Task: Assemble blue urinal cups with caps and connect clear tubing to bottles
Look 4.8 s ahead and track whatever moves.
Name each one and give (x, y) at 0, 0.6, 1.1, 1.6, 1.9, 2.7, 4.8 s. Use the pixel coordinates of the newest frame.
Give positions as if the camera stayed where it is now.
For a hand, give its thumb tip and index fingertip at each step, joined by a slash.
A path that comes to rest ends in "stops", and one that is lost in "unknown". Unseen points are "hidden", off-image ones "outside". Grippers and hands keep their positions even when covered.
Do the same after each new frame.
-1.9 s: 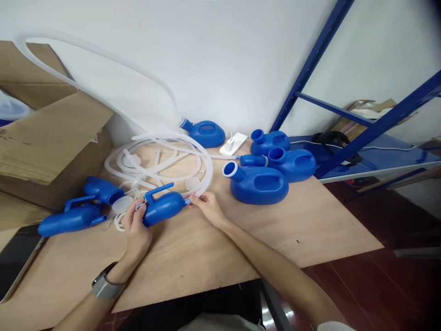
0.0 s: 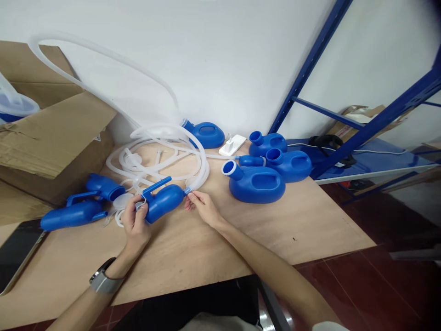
small blue urinal cup with white cap: (164, 202) (178, 205) (210, 220) (219, 222) (220, 225) (221, 220) (228, 220)
clear corrugated tube with cap: (174, 129) (170, 116) (131, 172) (102, 150) (98, 147) (103, 146) hidden
left hand: (146, 203)/(146, 200) (179, 219)/(173, 195) (146, 191)/(155, 186) (109, 165)/(108, 161) (107, 156)/(99, 156) (112, 162)/(106, 155) unknown
right hand: (188, 191)/(186, 202) (195, 185)/(191, 183) (194, 192)/(190, 191) (197, 202)/(192, 205) (197, 208)/(192, 212) (200, 201)/(195, 203) (208, 197)/(199, 196)

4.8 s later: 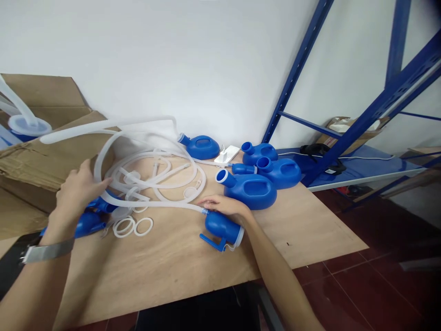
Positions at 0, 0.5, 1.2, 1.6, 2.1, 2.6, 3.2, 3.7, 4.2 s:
small blue urinal cup with white cap: (223, 228) (221, 222) (209, 221) (206, 217) (198, 224) stops
clear corrugated tube with cap: hidden (111, 176) (99, 184) (100, 178) (101, 177) (91, 183) (89, 185) (92, 184) (96, 183)
large blue bottle with white rim: (249, 191) (249, 191) (249, 191) (249, 191) (245, 192) (221, 197) (219, 198) stops
right hand: (203, 205)/(194, 205) (207, 201)/(200, 199) (187, 205)/(187, 208) (190, 198)/(187, 198) (241, 185)/(242, 172) (212, 192)/(216, 178) (207, 193)/(210, 180) stops

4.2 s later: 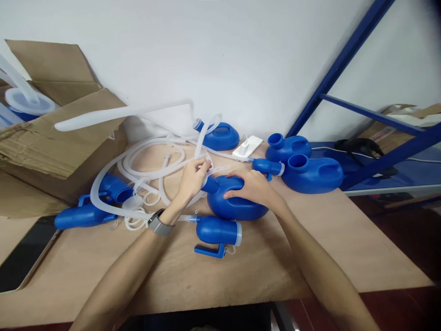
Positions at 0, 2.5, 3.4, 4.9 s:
clear corrugated tube with cap: (101, 177) (106, 172) (107, 171) (112, 170)
left hand: (211, 161)/(209, 171) (193, 159)/(189, 169) (203, 182)/(206, 166) (194, 177)/(196, 171)

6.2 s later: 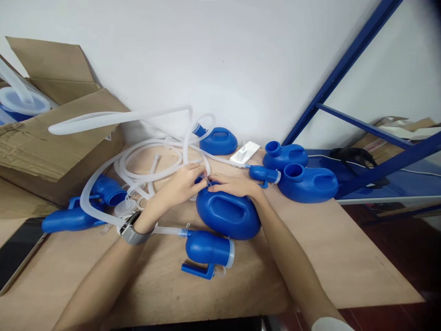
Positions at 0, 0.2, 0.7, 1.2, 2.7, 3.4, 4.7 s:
small blue urinal cup with white cap: (209, 249) (209, 249) (209, 249) (209, 249) (208, 248) (215, 288) (268, 274)
clear corrugated tube with cap: (94, 178) (92, 180) (94, 178) (93, 178) (88, 180) (113, 179) (99, 153)
large blue bottle with white rim: (228, 211) (228, 211) (228, 211) (228, 211) (249, 209) (235, 227) (261, 213)
left hand: (207, 178)/(206, 181) (206, 177)/(206, 181) (209, 178)/(205, 181) (206, 185)/(213, 178) (171, 244)/(188, 228) (221, 237)/(235, 225) (116, 141)/(111, 136)
right hand: (206, 188)/(200, 181) (206, 188)/(199, 180) (206, 189)/(201, 180) (206, 186)/(201, 181) (252, 198)/(254, 190) (218, 309)/(223, 230) (254, 282)/(255, 245)

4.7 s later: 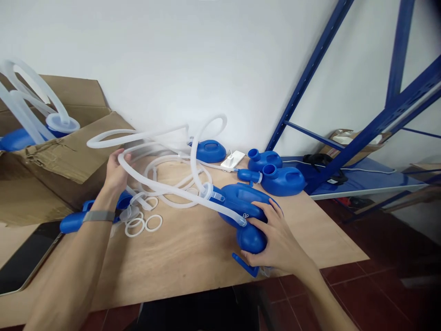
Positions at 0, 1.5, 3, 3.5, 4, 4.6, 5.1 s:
small blue urinal cup with white cap: (252, 240) (349, 235) (302, 187) (287, 190) (271, 192) stops
clear corrugated tube with cap: (125, 158) (335, 113) (377, 133) (360, 137) (342, 142) (333, 150) (333, 150)
large blue bottle with white rim: (247, 202) (357, 194) (295, 208) (298, 209) (302, 211) stops
large blue bottle with open neck: (284, 180) (284, 180) (284, 180) (284, 180) (284, 180) (281, 176) (282, 152)
left hand: (130, 151)/(124, 148) (154, 196)/(161, 190) (157, 198)/(164, 192) (157, 199)/(163, 192) (157, 199)/(163, 192) (156, 199)/(164, 189) (154, 200)/(164, 186)
right hand: (242, 248)/(242, 222) (337, 230)/(364, 228) (307, 180)/(321, 190) unknown

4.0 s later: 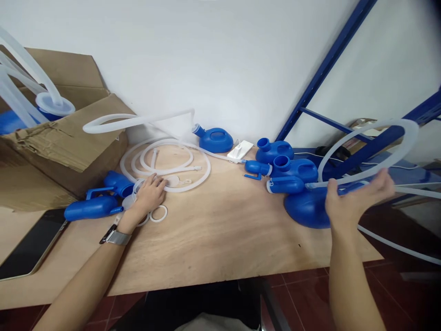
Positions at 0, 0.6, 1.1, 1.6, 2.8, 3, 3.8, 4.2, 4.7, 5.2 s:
clear corrugated tube with cap: (410, 129) (391, 139) stops
large blue bottle with open neck: (296, 169) (293, 168) (300, 142) (229, 195) (237, 186) stops
white plastic ring: (158, 213) (158, 213) (158, 213) (158, 213) (188, 219) (191, 226) (200, 209) (215, 193) (208, 193) (205, 200)
small blue urinal cup with handle: (92, 208) (92, 208) (92, 208) (92, 208) (92, 208) (92, 208) (140, 219) (188, 199) (187, 198) (187, 206)
left hand: (161, 189)/(167, 182) (160, 190)/(167, 179) (158, 190)/(167, 176) (165, 192)/(172, 181) (179, 218)/(180, 209) (144, 211)/(142, 205) (154, 229)/(140, 195) (192, 212)/(179, 189) (188, 209)/(180, 190) (189, 216)/(188, 196)
right hand: (324, 180)/(363, 162) (279, 165)/(282, 156) (295, 128)/(314, 105) (212, 185)/(206, 166) (188, 220)/(184, 213) (192, 221)/(186, 220) (197, 205)/(198, 204) (214, 195)/(208, 194) (203, 201)/(203, 189) (198, 210)/(200, 187)

